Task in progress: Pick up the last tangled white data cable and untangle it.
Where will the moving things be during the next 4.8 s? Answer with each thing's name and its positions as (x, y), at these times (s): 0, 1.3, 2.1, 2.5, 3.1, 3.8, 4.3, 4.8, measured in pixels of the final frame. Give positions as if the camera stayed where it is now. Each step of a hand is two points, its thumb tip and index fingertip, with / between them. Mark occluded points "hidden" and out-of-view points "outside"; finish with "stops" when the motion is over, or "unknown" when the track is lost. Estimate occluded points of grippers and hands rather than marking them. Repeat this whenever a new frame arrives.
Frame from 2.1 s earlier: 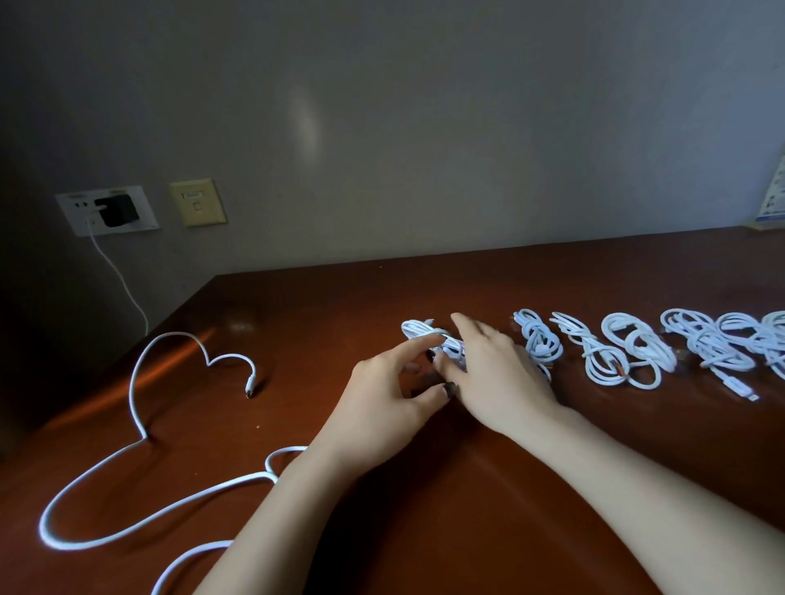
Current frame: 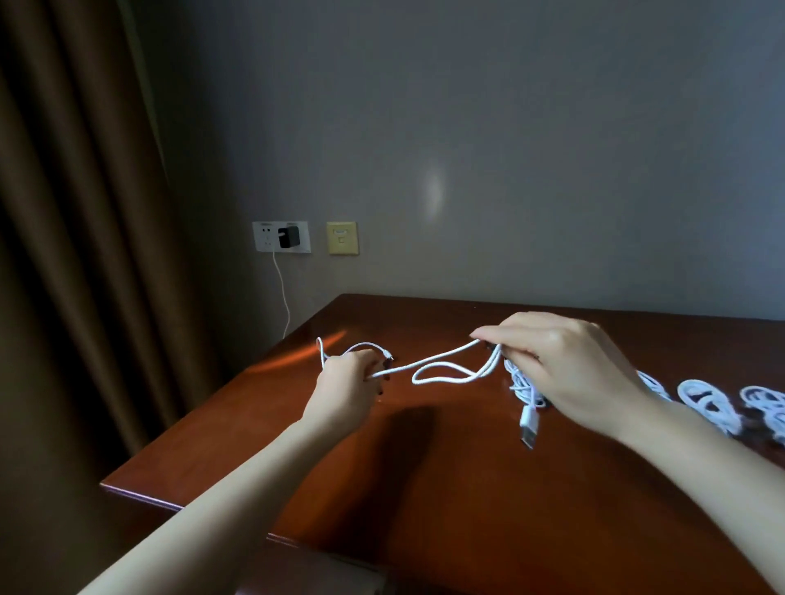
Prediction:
white data cable: (429, 366) (501, 390) (532, 439) (531, 462) (511, 432) (501, 372) (513, 376) (514, 364)
left hand: (372, 373)/(387, 372) (501, 253)/(523, 258) (518, 321)/(530, 362) (462, 318)/(474, 329) (454, 307)/(476, 321) (465, 309)/(490, 313) (526, 352)/(536, 353) (514, 388)/(531, 341)
right hand: (504, 347)/(475, 338) (522, 314)/(508, 297) (534, 336)/(533, 331) (505, 400)/(490, 358) (494, 410)/(478, 404) (526, 396)/(510, 389) (526, 376)/(529, 378) (531, 373)/(525, 375)

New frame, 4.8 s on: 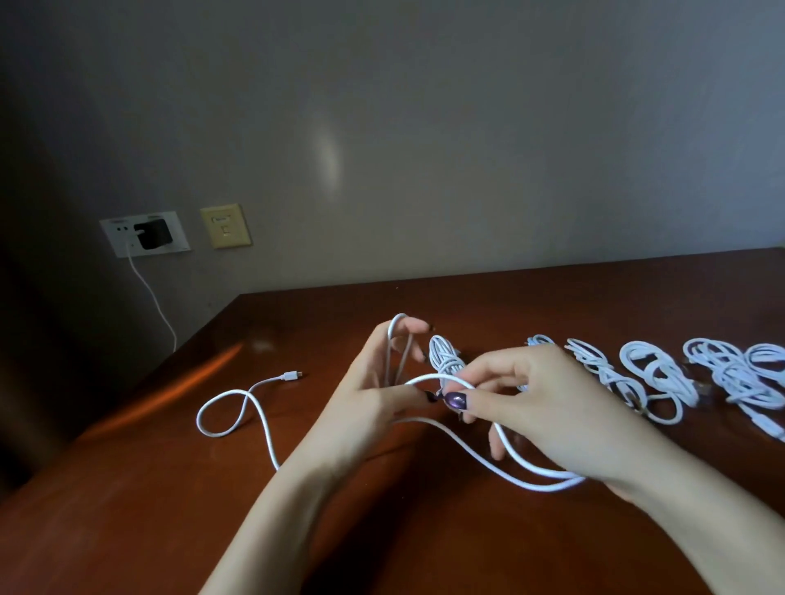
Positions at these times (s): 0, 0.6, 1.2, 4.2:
white data cable: (423, 383) (441, 356) (442, 367) (430, 365)
left hand: (430, 412)/(447, 339) (435, 349)/(470, 353) (443, 340)/(481, 413) (469, 386)/(450, 390)
right hand: (450, 389)/(441, 395) (468, 380)/(440, 364) (478, 349)/(471, 354) (472, 332)/(476, 346)

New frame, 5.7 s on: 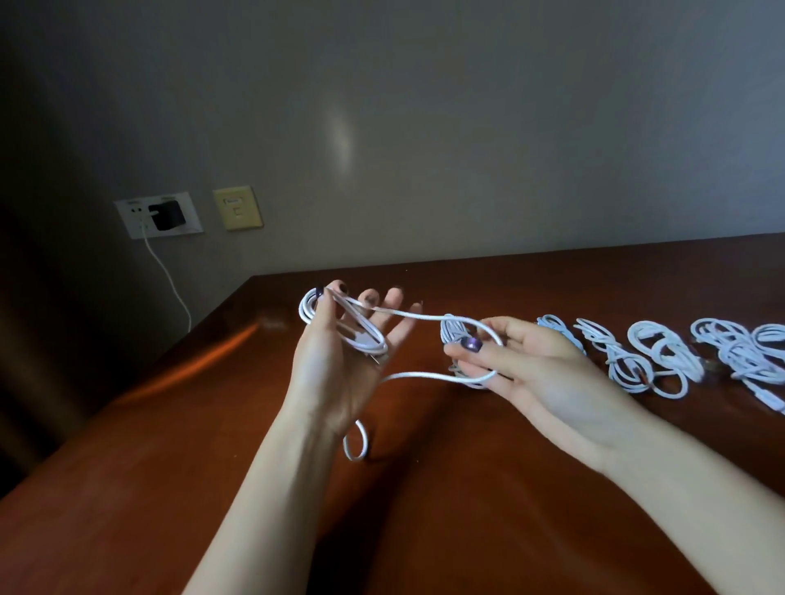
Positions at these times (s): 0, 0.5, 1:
white data cable: (353, 324) (337, 324) (454, 368)
left hand: (339, 280)/(361, 283) (323, 281)/(337, 289) (448, 313)/(480, 378)
right hand: (458, 355)/(454, 336) (469, 346)/(452, 360) (443, 371)/(452, 369)

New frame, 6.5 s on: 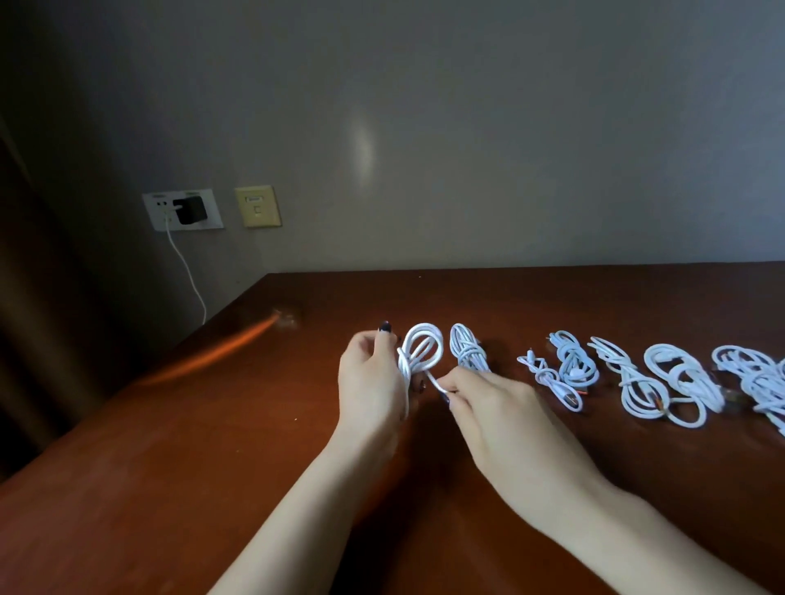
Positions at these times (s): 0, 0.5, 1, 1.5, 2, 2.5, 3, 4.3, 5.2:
white data cable: (417, 358) (441, 394) (486, 405) (445, 342) (470, 378) (496, 387) (475, 362) stops
left hand: (384, 332)/(402, 341) (426, 343)/(417, 323) (463, 347)/(475, 323) (450, 332)/(462, 317) (451, 355)/(475, 353) (482, 383)/(501, 395) (457, 352)/(482, 361) (449, 358)/(480, 385) (446, 351)/(459, 369)

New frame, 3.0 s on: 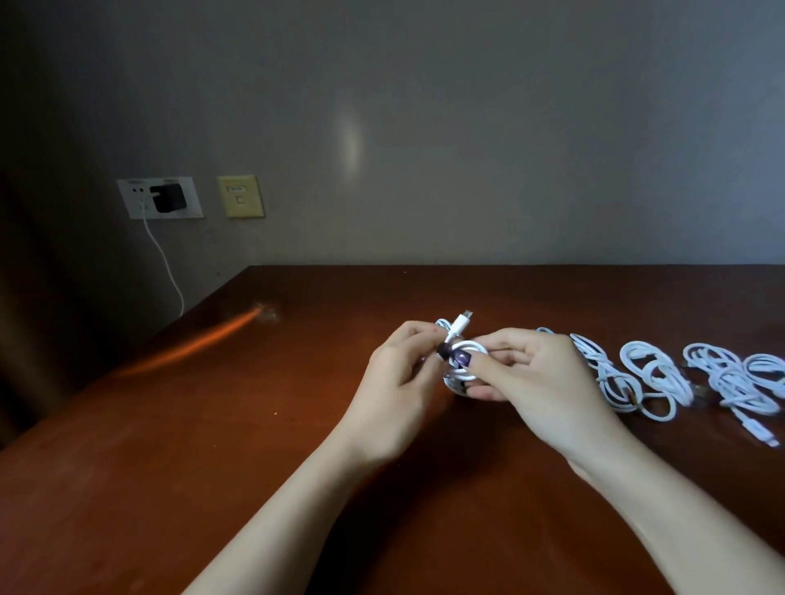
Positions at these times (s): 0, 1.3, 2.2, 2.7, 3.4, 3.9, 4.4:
white data cable: (460, 356) (456, 365) (456, 360) (452, 358) (465, 349) (477, 353) (468, 362)
left hand: (442, 346)/(466, 355) (434, 352)/(464, 379) (431, 345)/(443, 363) (428, 342)/(448, 365) (465, 360)/(466, 350) (474, 370)/(502, 357) (457, 372)/(473, 344)
right hand: (461, 356)/(452, 350) (475, 340)/(466, 337) (477, 354)/(456, 347) (473, 356)/(448, 339) (482, 340)/(472, 330) (495, 340)/(482, 330) (488, 360)/(478, 350)

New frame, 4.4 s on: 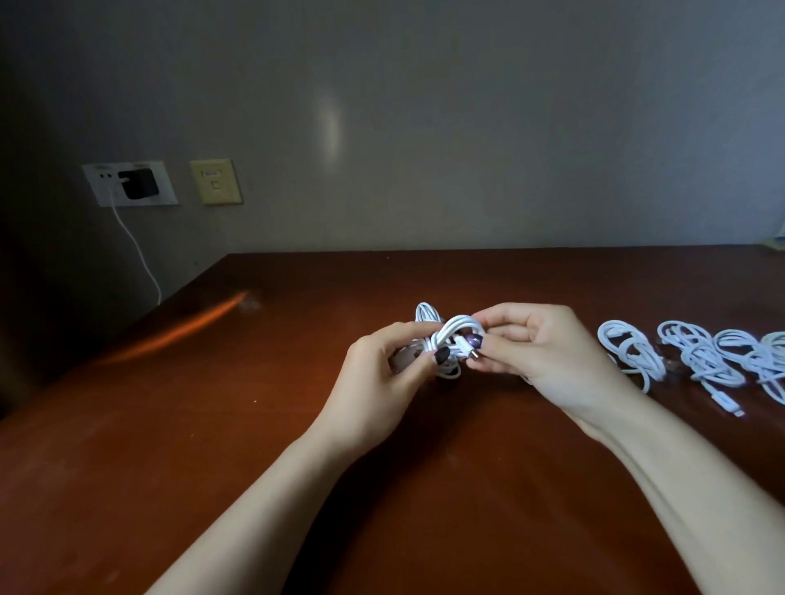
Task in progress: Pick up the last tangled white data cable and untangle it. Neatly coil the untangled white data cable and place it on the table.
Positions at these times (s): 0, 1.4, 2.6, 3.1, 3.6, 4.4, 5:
white data cable: (446, 343) (374, 339) (382, 347) stops
thick coiled white cable bundle: (428, 317) (417, 322) (452, 343) stops
left hand: (436, 354)/(452, 325) (383, 346)/(375, 336) outside outside outside outside (377, 344)/(401, 310)
right hand: (466, 341)/(455, 331) (419, 327)/(420, 292) unknown

